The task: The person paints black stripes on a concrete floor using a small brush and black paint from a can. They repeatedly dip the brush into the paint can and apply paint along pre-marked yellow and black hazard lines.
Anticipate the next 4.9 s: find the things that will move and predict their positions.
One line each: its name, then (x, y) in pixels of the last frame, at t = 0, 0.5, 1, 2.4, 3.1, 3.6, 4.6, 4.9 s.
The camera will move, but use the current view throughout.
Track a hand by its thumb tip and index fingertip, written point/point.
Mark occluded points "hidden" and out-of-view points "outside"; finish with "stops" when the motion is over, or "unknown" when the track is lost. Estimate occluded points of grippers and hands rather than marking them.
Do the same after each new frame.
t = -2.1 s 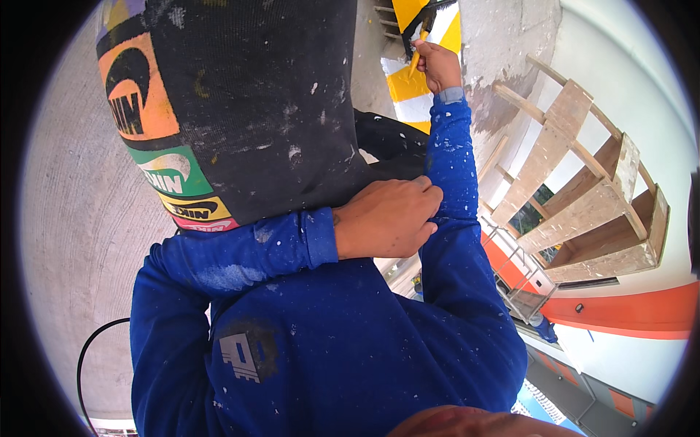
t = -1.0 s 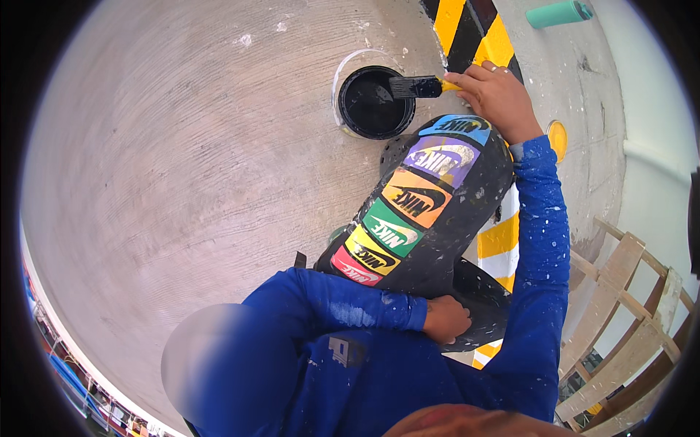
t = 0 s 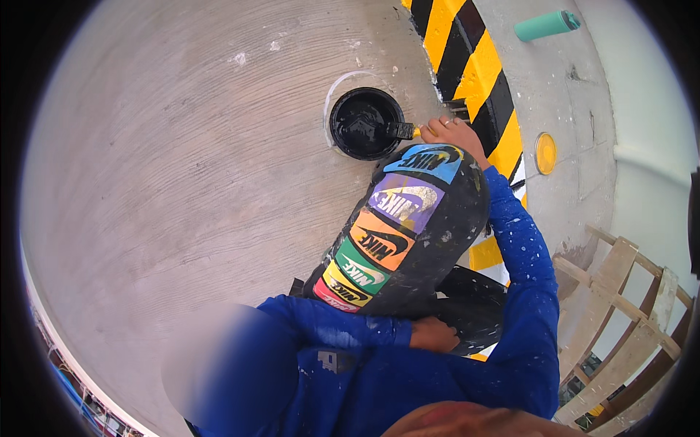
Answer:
small paintbrush with yellow handle: (413, 131) (408, 124) hidden (445, 225) (447, 228) (451, 227) stops
left hand: (439, 349)/(444, 342) (434, 350)/(444, 342) (420, 348)/(433, 332) (456, 352)/(472, 347) (451, 319)/(471, 314) (457, 311)/(474, 306) (455, 308)/(474, 302) unknown
right hand: (432, 143)/(427, 131) (429, 126)/(433, 126) (460, 154)/(464, 156) (440, 223)/(441, 224) (442, 223)/(442, 226) (446, 221)/(446, 221) (452, 222)/(451, 225) (452, 223)/(451, 225)

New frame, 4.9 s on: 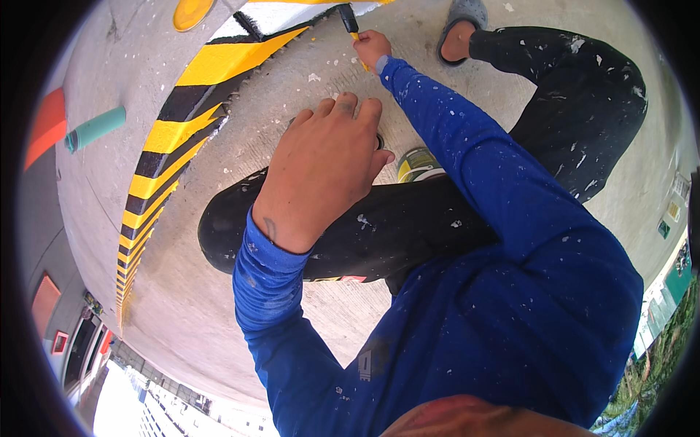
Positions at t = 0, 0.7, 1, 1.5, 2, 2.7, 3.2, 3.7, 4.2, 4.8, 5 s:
small paintbrush with yellow handle: (354, 35) (349, 33) (348, 32) (347, 30) (344, 32) (341, 32) (339, 32) (337, 33) (332, 34) (327, 34) (325, 34)

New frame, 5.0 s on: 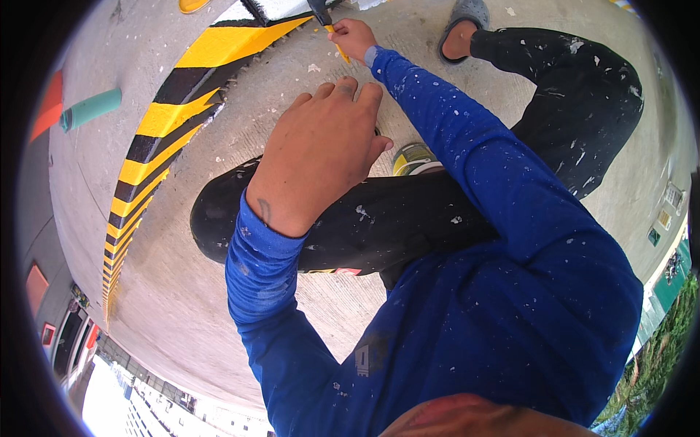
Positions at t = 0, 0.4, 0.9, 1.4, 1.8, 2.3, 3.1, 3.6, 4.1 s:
small paintbrush with yellow handle: (328, 26) (325, 26) (363, 35) (387, 31) (385, 27) stops
right hand: (325, 37)/(332, 31) (322, 36)/(328, 31) (357, 43)/(361, 40) (384, 37)/(389, 36) (383, 34)/(388, 31) (385, 31)/(390, 30) stops

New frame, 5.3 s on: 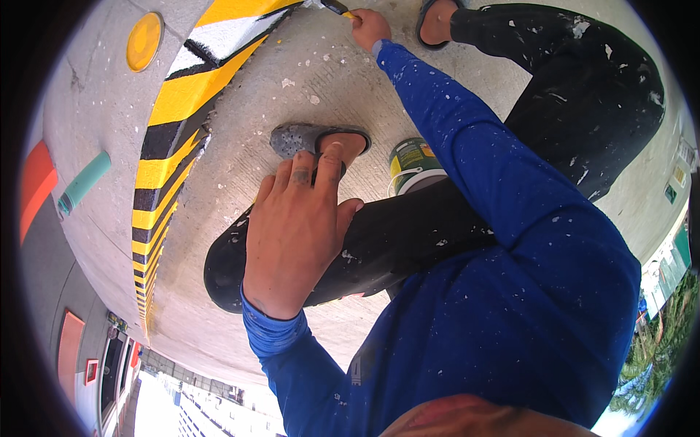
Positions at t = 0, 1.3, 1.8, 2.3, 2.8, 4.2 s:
small paintbrush with yellow handle: (347, 13) (335, 19) (338, 22) (361, 20) (365, 13) (356, 10)
right hand: (352, 20)/(351, 12) (340, 25)/(339, 17) (343, 28)/(342, 21) (360, 30)/(366, 21) (370, 22)/(375, 18) (365, 17)/(366, 14)

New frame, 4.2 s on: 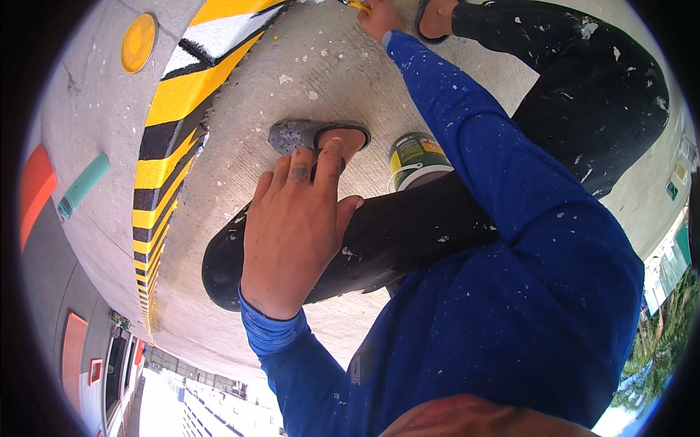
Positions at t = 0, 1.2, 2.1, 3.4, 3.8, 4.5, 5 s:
small paintbrush with yellow handle: (354, 4) (348, 4) (343, 7) (353, 6) (349, 6) (342, 6) (338, 6)
right hand: (364, 11)/(365, 8) (358, 11)/(358, 6) (354, 15)/(356, 9) (361, 14)/(360, 12) (359, 13)/(358, 9) (352, 14)/(352, 10) (349, 13)/(349, 10)

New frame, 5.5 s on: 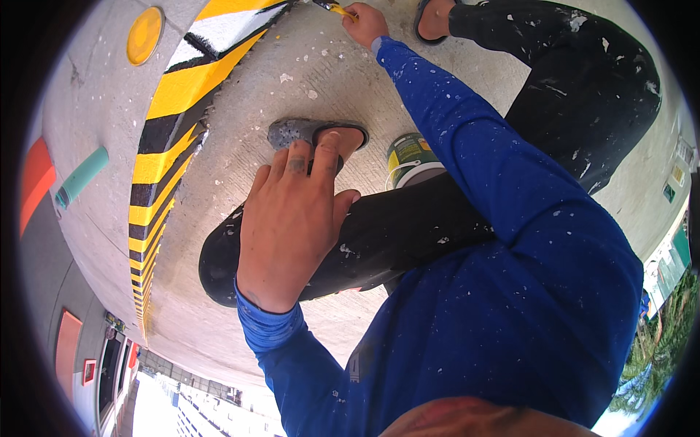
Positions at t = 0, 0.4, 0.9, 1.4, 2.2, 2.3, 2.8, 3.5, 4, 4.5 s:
small paintbrush with yellow handle: (336, 9) (333, 10) (322, 19) (332, 29) (325, 24) (326, 27) (318, 22) (318, 36) (327, 19) (328, 9)
right hand: (347, 16)/(347, 13) (345, 17)/(345, 13) (332, 28)/(334, 20) (332, 37)/(333, 40) (326, 32)/(322, 36) (331, 32)/(325, 36) (321, 35)/(311, 37) (320, 41)/(323, 44) (330, 24)/(337, 26) (331, 13)/(339, 16)

